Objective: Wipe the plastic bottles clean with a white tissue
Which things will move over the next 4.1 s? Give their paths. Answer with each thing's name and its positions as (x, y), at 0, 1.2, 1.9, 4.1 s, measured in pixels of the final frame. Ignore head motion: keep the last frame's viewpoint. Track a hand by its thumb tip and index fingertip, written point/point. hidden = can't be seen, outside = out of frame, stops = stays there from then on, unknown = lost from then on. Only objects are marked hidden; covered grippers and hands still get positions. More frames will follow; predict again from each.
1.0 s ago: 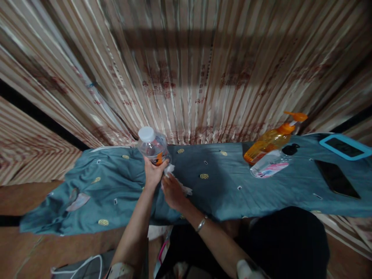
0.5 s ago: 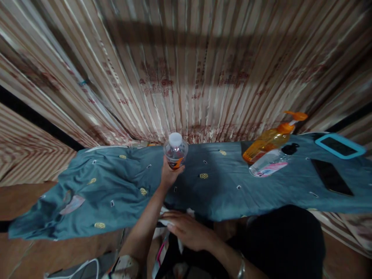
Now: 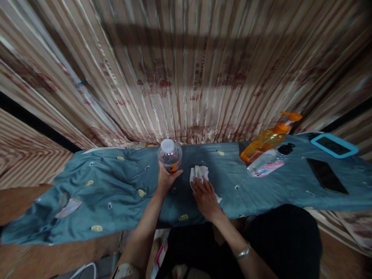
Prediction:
white tissue: (202, 180) (199, 188) stops
black smartphone: (327, 176) (327, 176) (324, 174) (229, 214)
left hand: (182, 170)/(165, 156) (172, 185)/(158, 173) (166, 201)/(162, 193) (218, 210)/(227, 202)
right hand: (194, 192)/(188, 183) (209, 193)/(206, 189) (305, 176)/(350, 184) (215, 233)/(234, 201)

